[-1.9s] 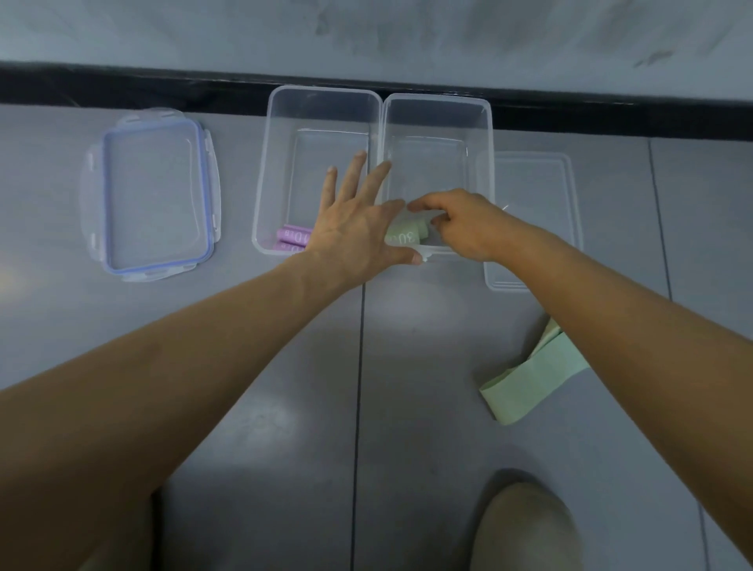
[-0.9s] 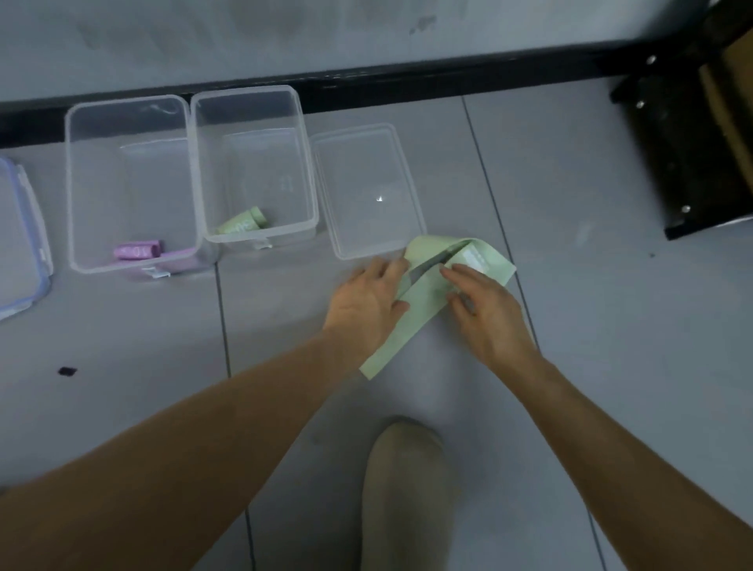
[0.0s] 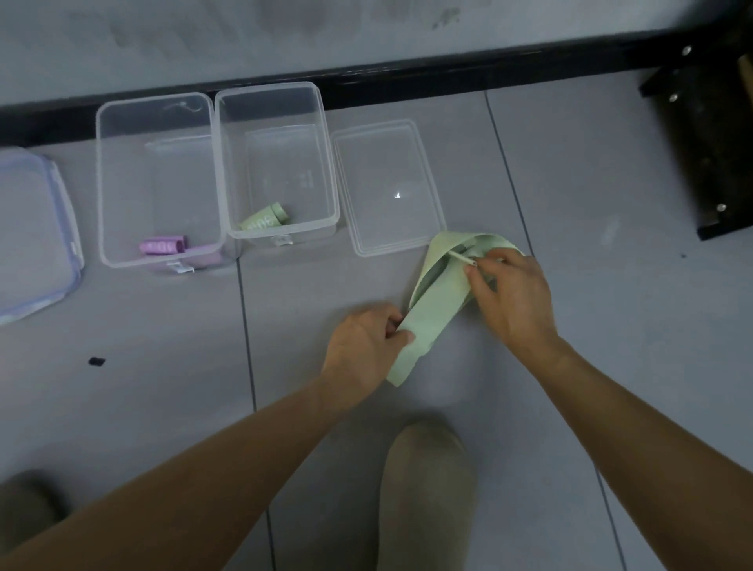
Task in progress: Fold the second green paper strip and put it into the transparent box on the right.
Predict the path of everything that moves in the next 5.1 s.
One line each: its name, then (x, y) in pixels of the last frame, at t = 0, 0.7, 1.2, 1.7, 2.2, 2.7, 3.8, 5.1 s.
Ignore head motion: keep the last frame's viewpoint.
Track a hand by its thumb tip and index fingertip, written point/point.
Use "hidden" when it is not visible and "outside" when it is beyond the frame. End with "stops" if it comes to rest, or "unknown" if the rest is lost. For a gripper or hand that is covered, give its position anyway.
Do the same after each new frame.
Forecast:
light green strip: (435, 308) (295, 353) (295, 361) (295, 356) (295, 354) (296, 353) (294, 348) (293, 342)
left hand: (408, 329)/(399, 325) (274, 422)/(262, 433) (271, 465)/(253, 458) (266, 485)/(265, 472) (272, 465)/(264, 473) (275, 461)/(271, 462) (276, 453)/(267, 456) (272, 449)/(268, 444)
right hand: (472, 269)/(471, 269) (291, 274)/(286, 290) (282, 293)/(286, 280) (293, 481)/(292, 465) (280, 463)/(292, 456) (298, 466)/(302, 463) (290, 449)/(296, 447) (284, 432)/(294, 432)

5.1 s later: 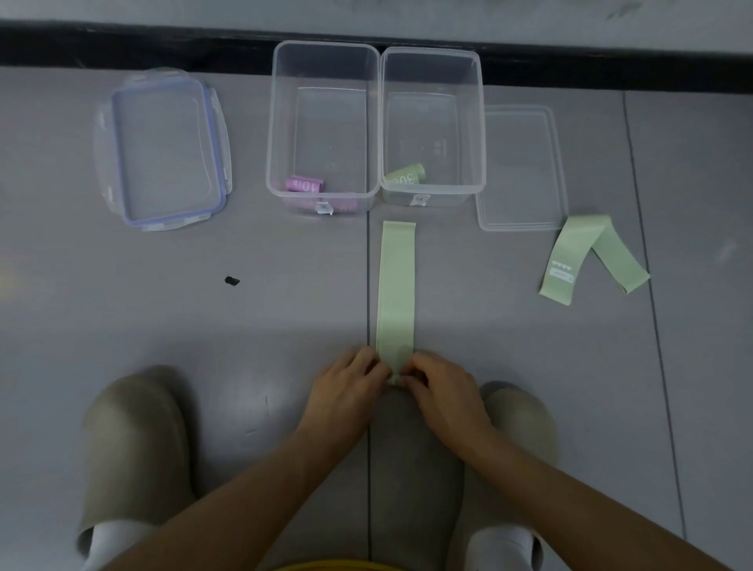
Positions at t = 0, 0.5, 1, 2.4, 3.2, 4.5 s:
light green strip: (397, 300) (397, 298) (397, 294) (398, 284) (399, 277) (400, 265)
left hand: (380, 390)/(380, 384) (384, 369)/(379, 371) (389, 371)/(381, 369) (390, 337)/(384, 335) (388, 327)/(387, 329) (396, 308)/(391, 295)
right hand: (398, 377)/(405, 378) (397, 381)/(405, 374) (399, 364)/(408, 369) (404, 349)/(406, 340) (405, 334)/(404, 330) (409, 307)/(405, 297)

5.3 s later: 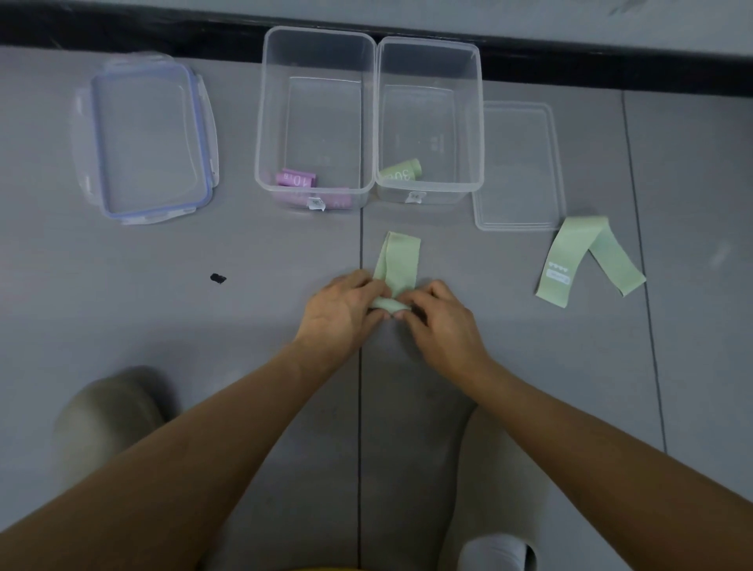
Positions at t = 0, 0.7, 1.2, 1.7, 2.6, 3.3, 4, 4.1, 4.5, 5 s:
light green strip: (399, 273) (392, 266) (394, 260) (396, 258) (395, 263) (396, 255) (429, 162) (432, 147) (437, 171) (443, 182)
left hand: (387, 313)/(382, 294) (383, 290)/(382, 278) (383, 284)/(384, 267) (385, 263)/(383, 255) (384, 264)/(380, 251) (383, 256)/(377, 252) (418, 167)/(414, 151) (422, 147)/(423, 127) (415, 156)/(424, 140) (447, 176)/(430, 184)
right hand: (401, 311)/(397, 298) (405, 293)/(402, 288) (402, 282)/(404, 270) (405, 274)/(403, 259) (401, 271)/(403, 259) (399, 260)/(397, 239) (425, 172)/(422, 150) (429, 157)/(429, 136) (450, 167)/(447, 157) (443, 179)/(437, 184)

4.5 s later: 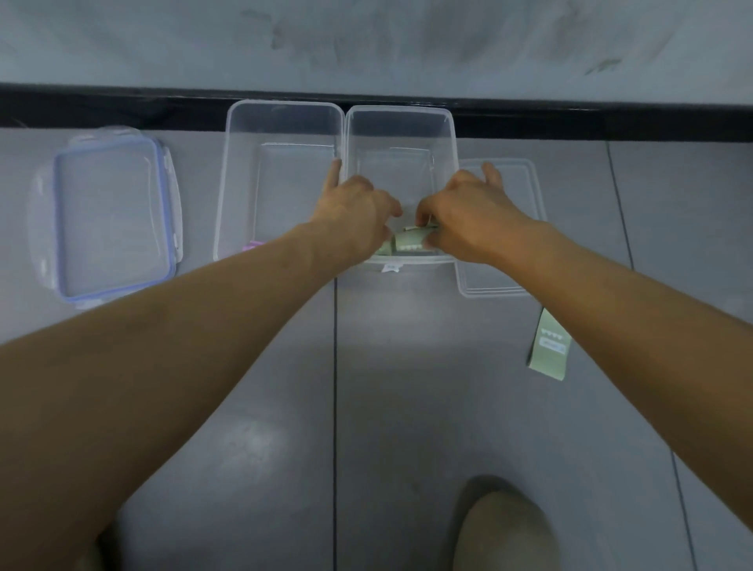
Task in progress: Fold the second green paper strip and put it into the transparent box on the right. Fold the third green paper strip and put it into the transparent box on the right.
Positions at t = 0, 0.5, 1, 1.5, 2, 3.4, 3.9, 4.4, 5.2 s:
light green strip: (413, 240) (419, 250) (424, 260) stops
light green strip: (551, 347) (551, 347) (551, 347) (551, 347) (628, 306) (410, 418) (397, 414) (392, 403) (384, 412)
left hand: (389, 225)/(398, 206) (421, 250)/(407, 251) (420, 281)/(409, 248) (499, 271)/(475, 220) (547, 376)/(553, 358) (322, 302)/(322, 292) (385, 490)/(386, 471) (382, 509)/(383, 486) (366, 502)/(361, 501)
right hand: (427, 236)/(423, 224) (420, 247)/(415, 252) (443, 238)/(410, 229) (495, 255)/(489, 220) (581, 358)/(580, 333) (411, 478)/(398, 456) (410, 474)/(417, 460) (398, 503)/(398, 489) (385, 503)/(389, 498)

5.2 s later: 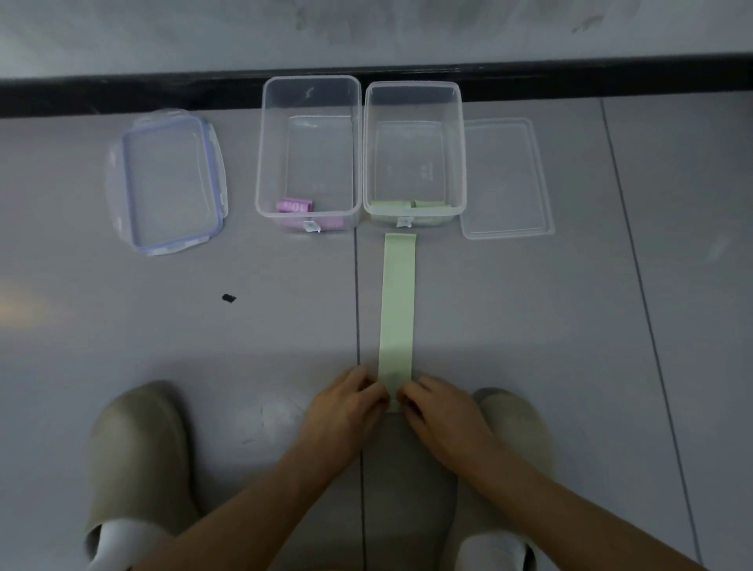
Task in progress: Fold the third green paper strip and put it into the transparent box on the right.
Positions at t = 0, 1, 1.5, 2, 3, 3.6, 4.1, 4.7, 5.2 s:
light green strip: (398, 320) (394, 313) (396, 314) (396, 311) (396, 307) (396, 304) (396, 301) stops
left hand: (385, 403)/(381, 403) (388, 392)/(382, 394) (386, 392)/(382, 391) (386, 394)/(378, 392) (387, 385)/(381, 386) (386, 376)/(378, 379) (389, 368)/(383, 362) (385, 362)/(383, 358) (381, 352)/(381, 352)
right hand: (402, 404)/(405, 402) (401, 394)/(406, 395) (400, 407)/(411, 399) (396, 390)/(403, 384) (397, 381)/(404, 380) (395, 375)/(398, 373) (397, 376)/(402, 367) (400, 363)/(404, 356) (396, 364)/(401, 356)

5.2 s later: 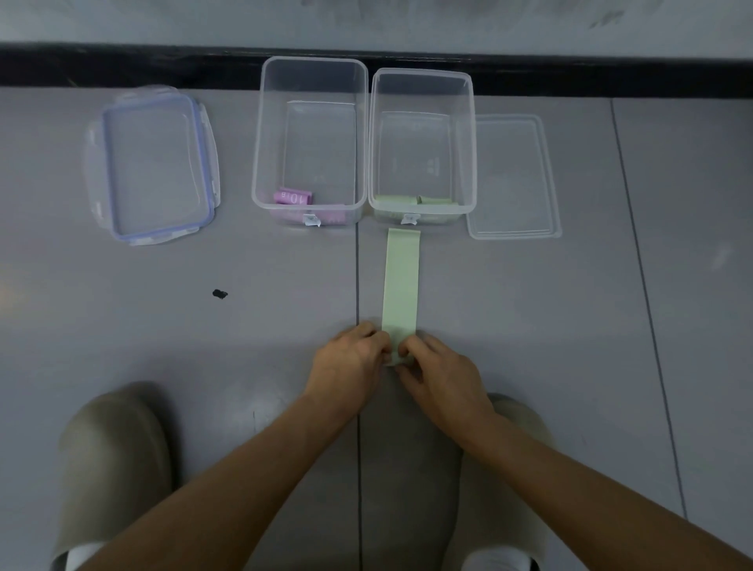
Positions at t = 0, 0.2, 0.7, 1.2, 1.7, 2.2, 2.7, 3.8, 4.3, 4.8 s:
light green strip: (401, 297) (401, 296) (402, 292) (402, 288) (402, 286) (403, 283) (404, 280) (399, 278) (399, 277) (391, 281)
left hand: (383, 355)/(383, 355) (384, 353)/(383, 351) (386, 353)/(384, 344) (386, 335)/(387, 333) (385, 338)/(386, 332) (386, 322)/(387, 319) (387, 323)/(385, 315) (387, 320)/(386, 306) stops
right hand: (398, 368)/(404, 359) (400, 362)/(404, 355) (401, 350)/(405, 346) (404, 343)/(406, 336) (404, 339)/(405, 330) (402, 331)/(405, 323) (403, 320)/(405, 313) (406, 318)/(402, 308) (408, 319)/(412, 294) (411, 321)/(409, 299)

